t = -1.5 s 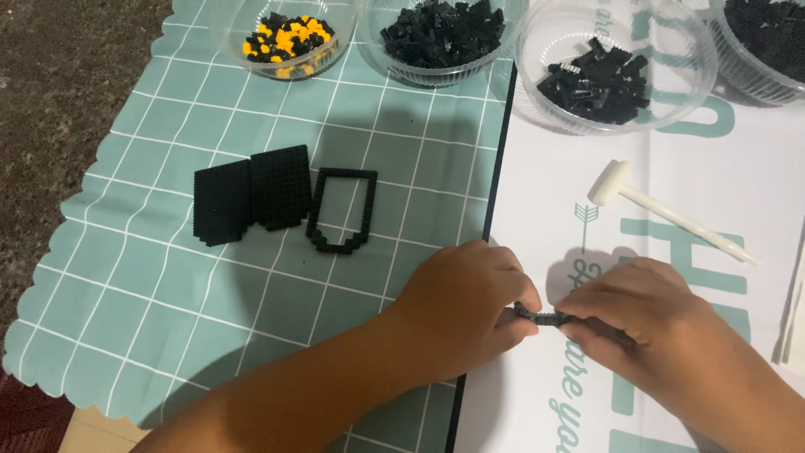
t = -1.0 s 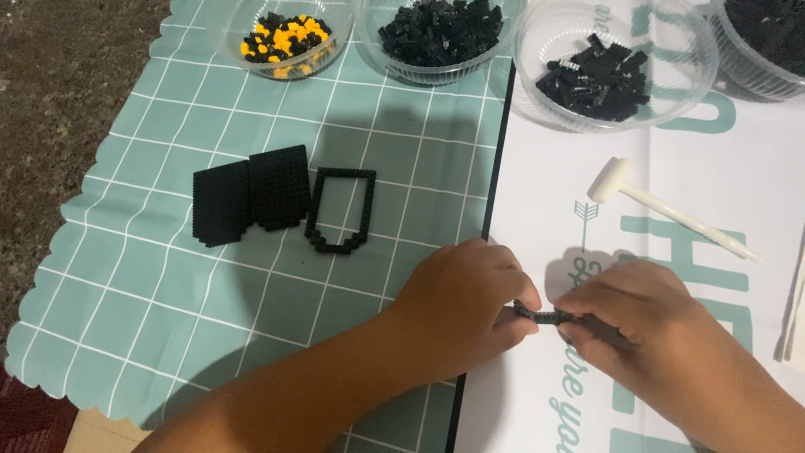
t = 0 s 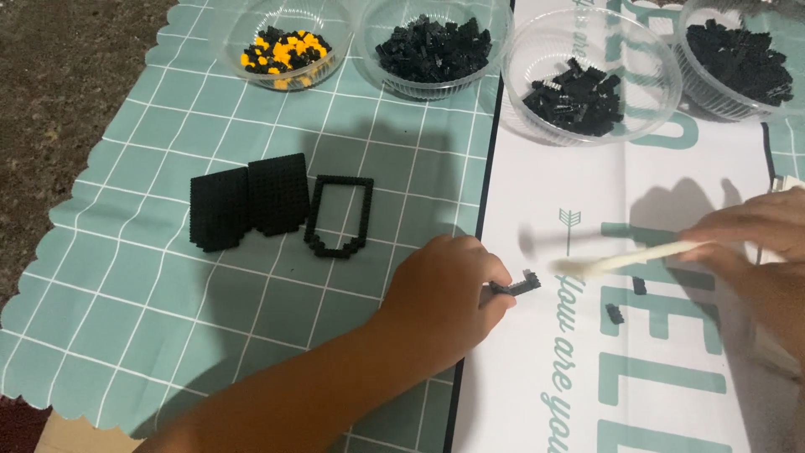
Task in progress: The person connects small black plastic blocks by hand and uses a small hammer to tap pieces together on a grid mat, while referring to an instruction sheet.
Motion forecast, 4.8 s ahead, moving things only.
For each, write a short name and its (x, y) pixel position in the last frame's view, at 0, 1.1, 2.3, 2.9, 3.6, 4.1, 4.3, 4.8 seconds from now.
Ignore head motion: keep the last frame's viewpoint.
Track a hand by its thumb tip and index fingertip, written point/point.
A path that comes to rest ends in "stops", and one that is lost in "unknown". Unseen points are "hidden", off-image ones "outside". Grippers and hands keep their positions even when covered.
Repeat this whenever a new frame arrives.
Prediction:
small white plastic hammer: (623, 259) (632, 251) (654, 186) (654, 186) (654, 186) (640, 228) (630, 248) (628, 244)
small curved black block assembly: (517, 286) (517, 288) (548, 320) (549, 322) (551, 319) (521, 280) (518, 281) (520, 297)
left hand: (509, 301)/(505, 289) (510, 304)/(505, 290) (532, 333)/(551, 308) (529, 327)/(554, 320) (530, 330)/(546, 317) (509, 293)/(517, 253) (506, 291)/(520, 248) (502, 311)/(527, 261)
right hand: (695, 247)/(695, 238) (673, 248)/(680, 235) (564, 337)/(559, 314) (563, 333)/(564, 324) (629, 295)/(631, 245) (690, 226)/(695, 220) (682, 243)/(680, 235) (681, 251)/(667, 243)

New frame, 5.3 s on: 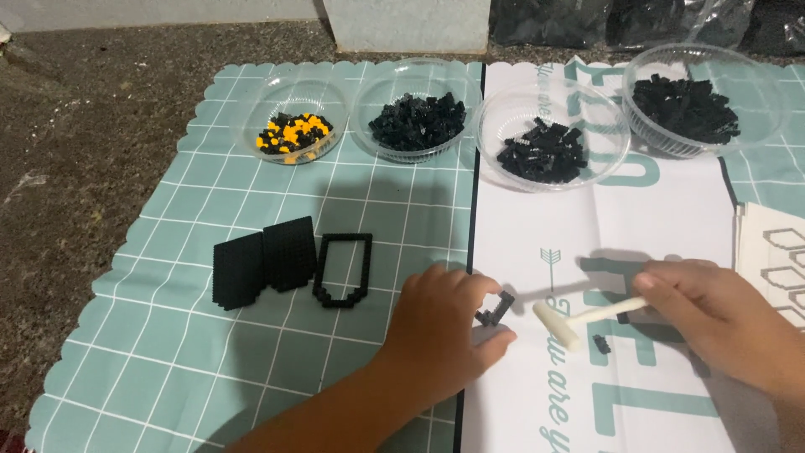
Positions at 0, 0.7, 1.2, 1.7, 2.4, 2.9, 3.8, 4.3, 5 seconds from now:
small white plastic hammer: (596, 315) (586, 315) (609, 324) (593, 315) (617, 291) (611, 285) (621, 276) stops
small curved black block assembly: (497, 311) (526, 339) (529, 337) (528, 337) (527, 338) (527, 339) (545, 358) stops
left hand: (509, 337)/(495, 298) (509, 350)/(509, 347) (511, 350)/(508, 349) (510, 349)/(508, 347) (510, 350)/(509, 348) (519, 360)/(517, 346) (549, 370)/(553, 355) stops
right hand: (641, 276)/(648, 319) (618, 268)/(652, 318) (628, 271)/(643, 317) (630, 261)/(661, 306) (644, 253)/(644, 292) (639, 269)/(646, 254) (569, 386)/(554, 336) (579, 382)/(561, 339) (581, 380)/(563, 340)

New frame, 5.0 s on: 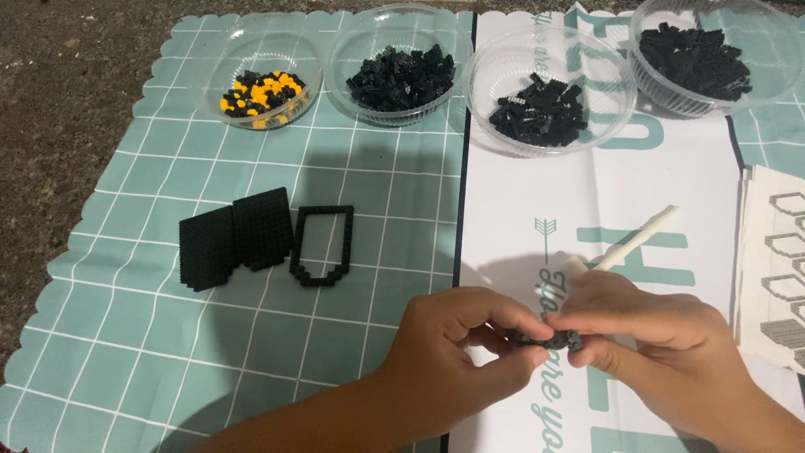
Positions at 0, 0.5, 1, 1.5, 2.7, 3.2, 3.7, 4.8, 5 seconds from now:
small curved black block assembly: (543, 340) (541, 338) (518, 313) (516, 314) (516, 313) (522, 320) (530, 326) stops
tiny black block: hidden hidden (569, 313) (560, 322) (564, 329) stops
left hand: (541, 354)/(547, 333) (540, 353)/(544, 334) (519, 323)/(526, 311) (522, 323)/(529, 298) (524, 323)/(528, 301) (527, 330)/(534, 305) (532, 335)/(538, 311) (538, 340)/(544, 317) (537, 340)/(542, 315)
right hand: (576, 362)/(557, 320) (573, 360)/(552, 320) (571, 328)/(547, 300) (566, 332)/(548, 309) (571, 340)/(562, 316) (567, 340)/(556, 329) (568, 336)/(555, 318) stops

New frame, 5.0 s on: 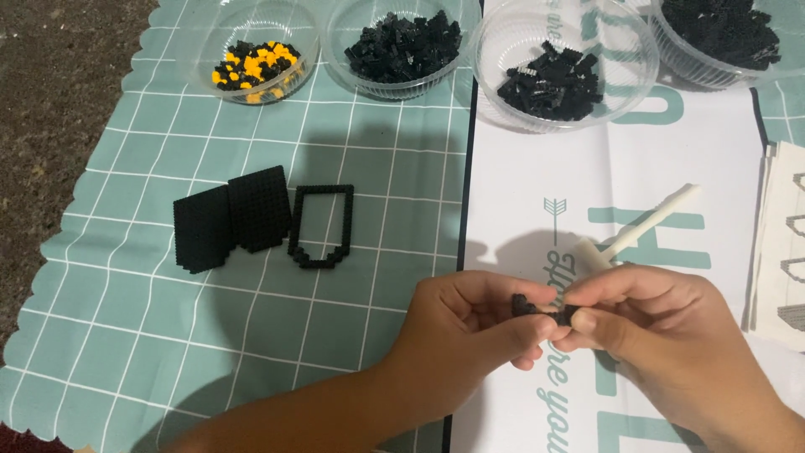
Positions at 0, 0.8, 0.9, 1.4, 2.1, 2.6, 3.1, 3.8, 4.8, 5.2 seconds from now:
small white plastic hammer: (635, 230) (635, 230) (635, 230) (635, 230) (635, 230) (635, 230) (635, 230) (635, 230) (638, 235) (655, 214)
small curved black block assembly: (542, 313) (552, 310) (552, 311) (555, 315) (552, 307) (544, 297) (473, 209) (465, 201) (516, 314) (525, 318)
left hand: (548, 325)/(553, 299) (549, 325)/(533, 281) (550, 328)/(531, 284) (552, 334)/(537, 292) (549, 325)/(528, 282) (537, 312)/(519, 274) (467, 214)/(455, 194) (461, 211)/(452, 187) (515, 330)/(522, 312) (530, 343)/(530, 312)
right hand: (578, 320)/(566, 301) (584, 327)/(569, 307) (587, 328)/(570, 308) (584, 326)/(572, 310) (579, 325)/(565, 319) (581, 322)/(564, 295) (694, 332)/(519, 254) (571, 372)/(472, 334) (656, 236)/(648, 226) (621, 330)/(604, 280)

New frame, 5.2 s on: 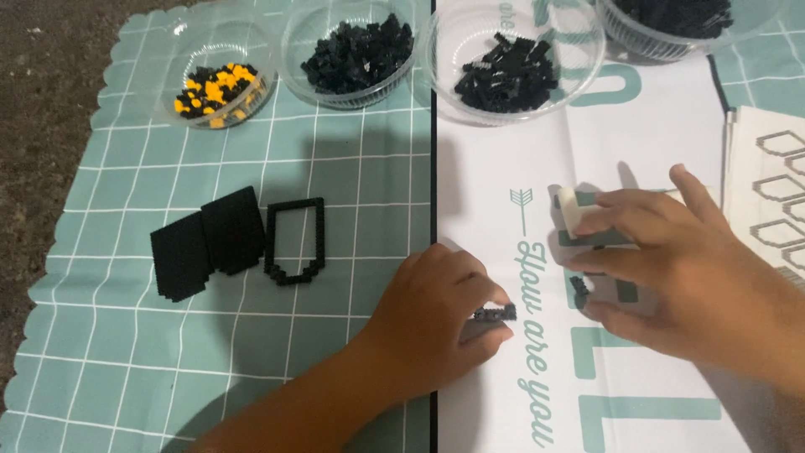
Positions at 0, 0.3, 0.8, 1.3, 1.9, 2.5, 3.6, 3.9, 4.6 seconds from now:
small curved black block assembly: (496, 313) (497, 325) (500, 340) (504, 339) (504, 340) (505, 341) stops
tiny black block: (580, 291) (580, 291) (548, 314) (529, 329) (524, 329) stops
left hand: (503, 337)/(499, 307) (507, 344)/(503, 315) (509, 359)/(502, 327) (514, 357)/(503, 332) (516, 360)/(503, 336) (518, 360)/(503, 340) (518, 358)/(501, 350) stops
right hand: (593, 314)/(571, 267) (589, 313)/(571, 277) (558, 339)/(553, 306) (531, 347)/(532, 328) (529, 347)/(533, 331) (532, 345)/(532, 328) (534, 343)/(533, 326) (531, 346)/(532, 326) (536, 334)/(545, 336)

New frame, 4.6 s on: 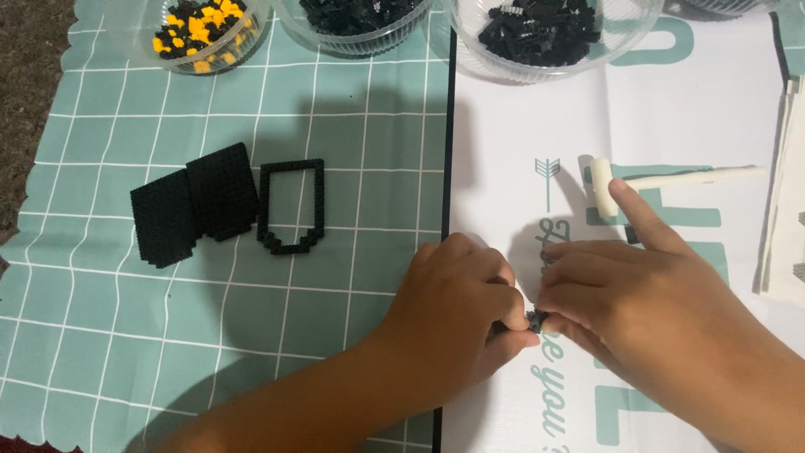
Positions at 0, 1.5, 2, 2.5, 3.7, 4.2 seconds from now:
small white plastic hammer: (659, 180) (638, 191) (586, 282) (641, 112) (619, 109) (619, 109)
small curved black block assembly: (525, 326) (530, 311) (524, 304) (532, 302) (532, 290) (519, 293)
tiny black block: (631, 232) (631, 232) (631, 232) (631, 232) hidden (517, 257)
left hand: (534, 341)/(516, 336) (500, 307)/(513, 281) (501, 305)/(515, 281) (496, 313)/(523, 257) (539, 291)/(544, 258) (531, 266)/(525, 255)
right hand: (553, 319)/(563, 322) (737, 172)/(726, 170) (677, 242)/(664, 237) (714, 166)/(731, 159) (575, 295)/(559, 268) outside

